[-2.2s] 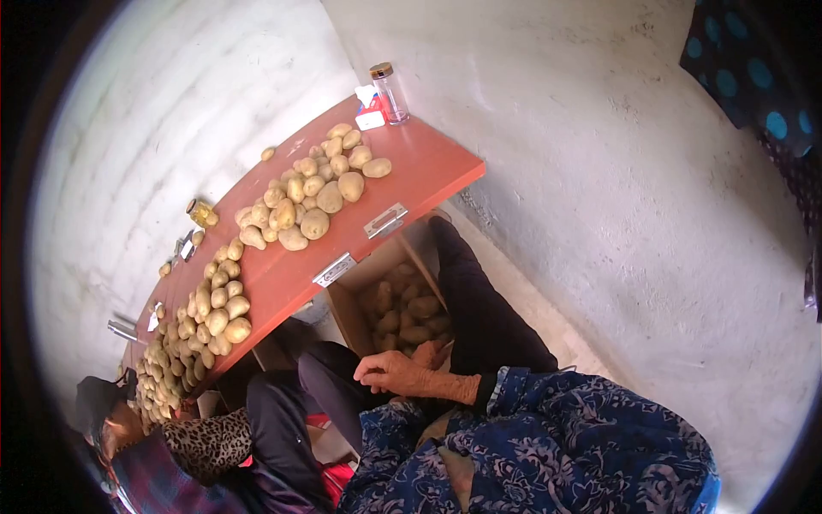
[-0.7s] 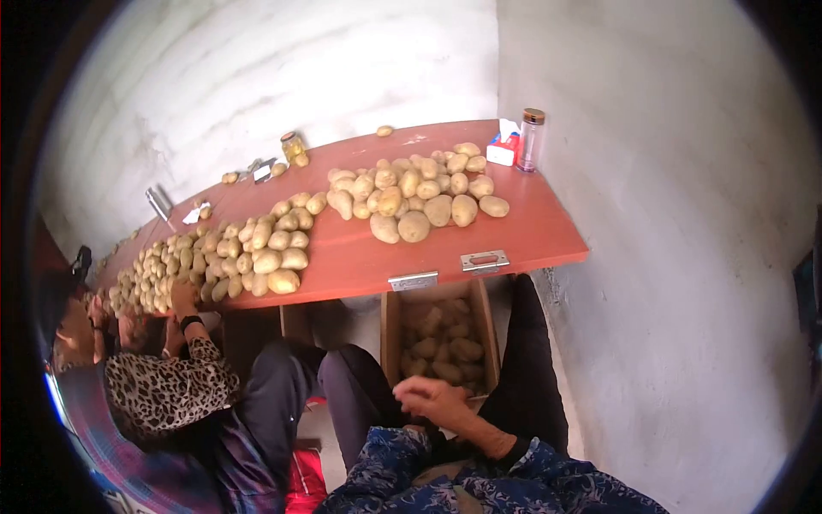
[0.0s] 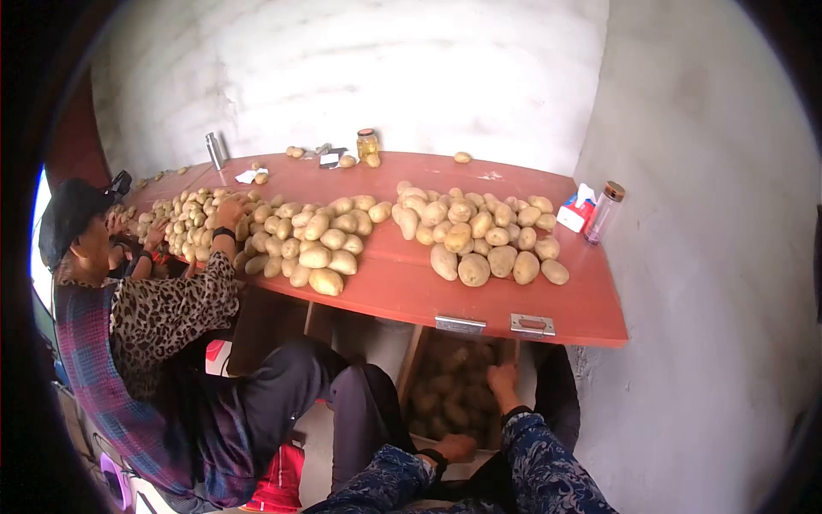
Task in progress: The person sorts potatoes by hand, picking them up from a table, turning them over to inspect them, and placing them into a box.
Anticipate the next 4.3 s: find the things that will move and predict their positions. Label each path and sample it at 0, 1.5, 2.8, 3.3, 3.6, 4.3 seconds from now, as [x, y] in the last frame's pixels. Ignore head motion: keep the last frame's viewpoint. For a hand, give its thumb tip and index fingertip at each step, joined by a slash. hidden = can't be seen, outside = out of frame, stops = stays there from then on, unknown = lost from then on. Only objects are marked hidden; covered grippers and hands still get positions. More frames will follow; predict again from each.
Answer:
large round tan potato: [474, 270] [474, 270] [451, 397] [446, 409] [459, 419] [459, 419]
left hand: [468, 455]/[467, 451] [497, 291]/[500, 269] [458, 372]/[466, 374] [463, 396]/[460, 381] [465, 379]/[463, 371] [468, 247]/[458, 223]
right hand: [492, 365]/[512, 354] [505, 366]/[510, 369] [519, 365]/[520, 366] [503, 368]/[513, 368] [496, 362]/[498, 365] [502, 362]/[502, 362]

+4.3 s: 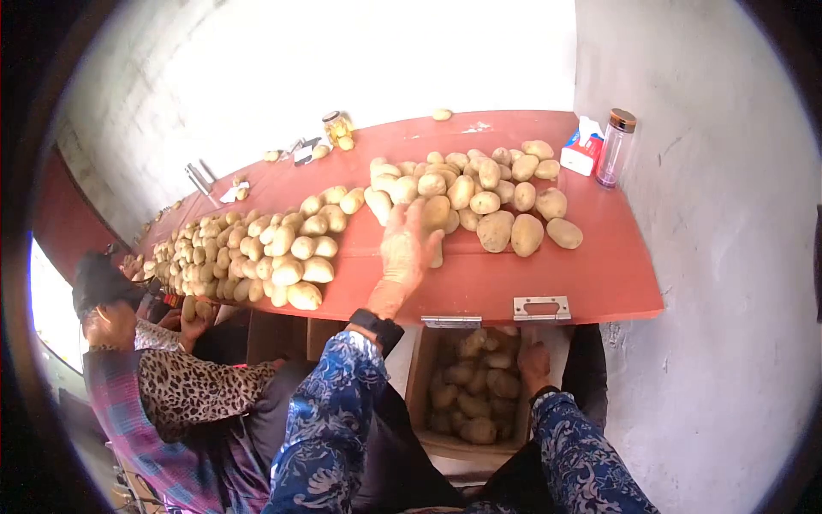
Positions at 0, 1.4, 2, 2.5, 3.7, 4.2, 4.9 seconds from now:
left hand: [440, 229]/[420, 199] [473, 390]/[458, 388] [450, 238]/[448, 198] [442, 215]/[442, 199] [449, 356]/[447, 344] [430, 278]/[423, 253] [433, 273]/[433, 237]

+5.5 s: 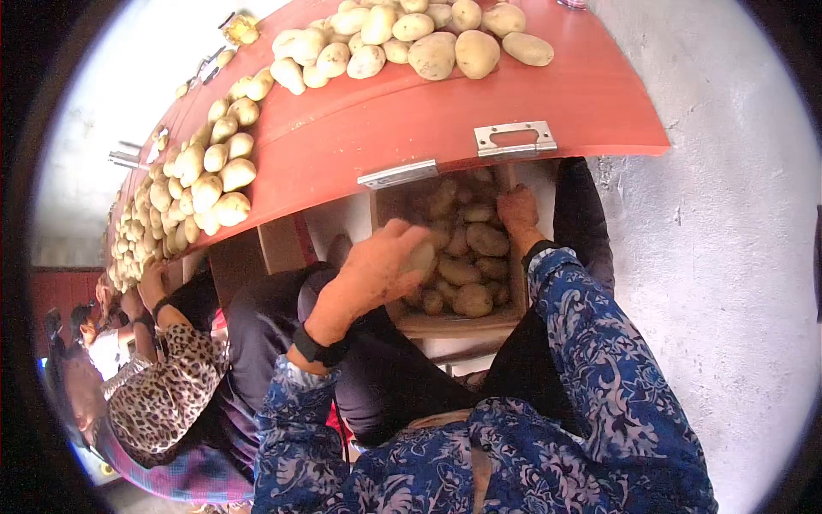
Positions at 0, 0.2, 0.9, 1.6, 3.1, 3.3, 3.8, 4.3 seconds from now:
large egg-shaped potato: [477, 54] [477, 54] [477, 54] [477, 54] [477, 54] [477, 54] [484, 68] [506, 102]
left hand: [419, 273]/[427, 234] [406, 273]/[406, 241] [421, 168]/[434, 143] [256, 127]/[274, 115] [254, 130]/[271, 118] [249, 133]/[265, 121] [261, 123]/[276, 110] [244, 135]/[255, 124]
right hand: [504, 193]/[513, 194] [502, 194]/[511, 194] [504, 190]/[519, 185] [516, 196]/[519, 197] [460, 188]/[454, 165] [451, 91]/[448, 50] [461, 82]/[462, 49] [484, 99]/[479, 74]

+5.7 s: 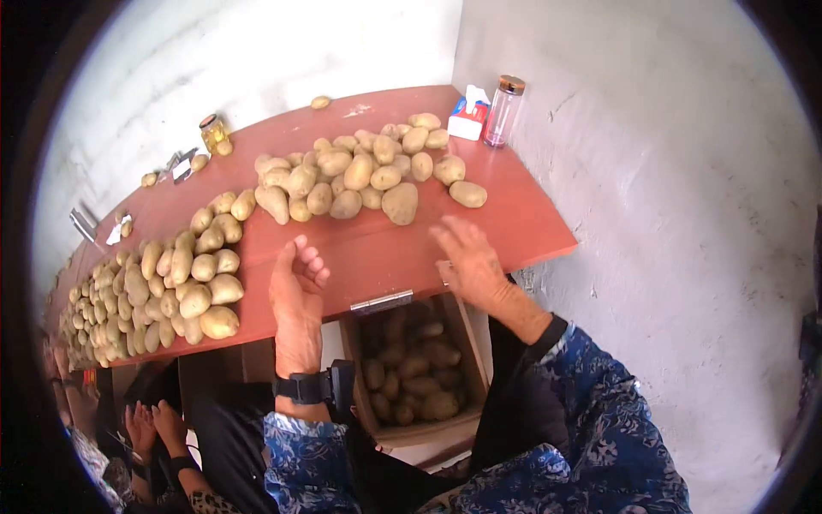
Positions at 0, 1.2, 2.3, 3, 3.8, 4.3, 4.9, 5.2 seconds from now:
oval tan potato: [467, 194] [423, 350] hidden hidden hidden hidden hidden hidden
round blemished potato: [450, 170] [450, 170] [445, 169] [454, 183] [457, 230] [446, 272] hidden hidden
left hand: [287, 245]/[302, 240] [291, 246]/[304, 242] [298, 244]/[312, 241] [302, 244]/[316, 241] [292, 250]/[306, 245] [299, 246]/[313, 240] stops
right hand: [444, 263]/[440, 229] [432, 337]/[429, 334] [446, 182]/[454, 153] [454, 191]/[466, 168] [473, 220]/[455, 220] [453, 266]/[442, 260] [450, 283]/[438, 271] [448, 279]/[438, 270]

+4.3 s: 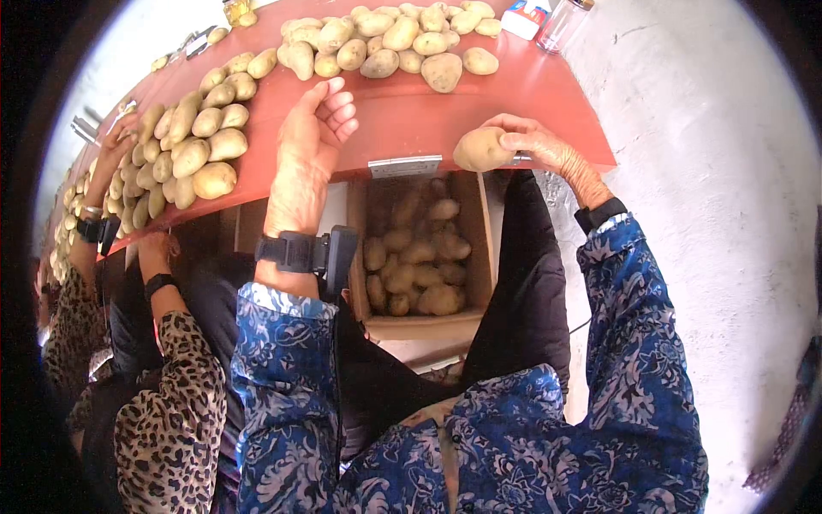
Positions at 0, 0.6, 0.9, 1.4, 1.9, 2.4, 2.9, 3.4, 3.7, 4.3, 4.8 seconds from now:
smooth tan potato: [480, 60] [480, 60] [480, 60] [480, 60] [476, 64] [474, 66] [488, 90] [452, 170] [431, 211] hidden hidden
left hand: [322, 85]/[340, 82] [327, 84]/[347, 84] [327, 83]/[346, 83] [321, 86]/[338, 85] [329, 82]/[346, 84] [331, 80]/[348, 82] [329, 83]/[347, 85] [336, 83]/[354, 83] [336, 82]/[355, 83] [344, 80]/[362, 83] [338, 80]/[356, 79]
right hand: [498, 137]/[484, 133] [489, 158]/[476, 143] [488, 153]/[477, 143] [493, 138]/[487, 129] [484, 69]/[481, 39] [473, 66]/[476, 48] [496, 63]/[493, 69] [450, 145]/[446, 149] [428, 197]/[426, 190] [456, 94]/[470, 53] [431, 87]/[454, 56]

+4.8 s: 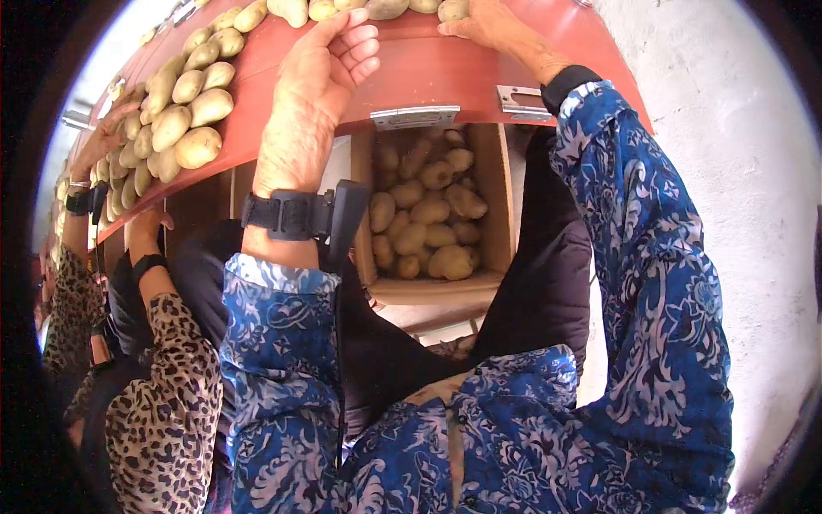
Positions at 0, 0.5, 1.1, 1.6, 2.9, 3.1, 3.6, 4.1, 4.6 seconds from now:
large broad brownish potato: [455, 10] [464, 21] [485, 40] [404, 163] hidden hidden hidden hidden hidden
small pale oval potato: outside outside outside outside outside [498, 8] [489, 36] [470, 83] hidden
right hand: [446, 28]/outside [461, 46]/[459, 30] [516, 23]/[485, 31] [417, 155]/[401, 137] [493, 3]/outside [489, 6]/outside [480, 41]/[482, 31] [439, 59]/[445, 62] [412, 113]/[410, 101]

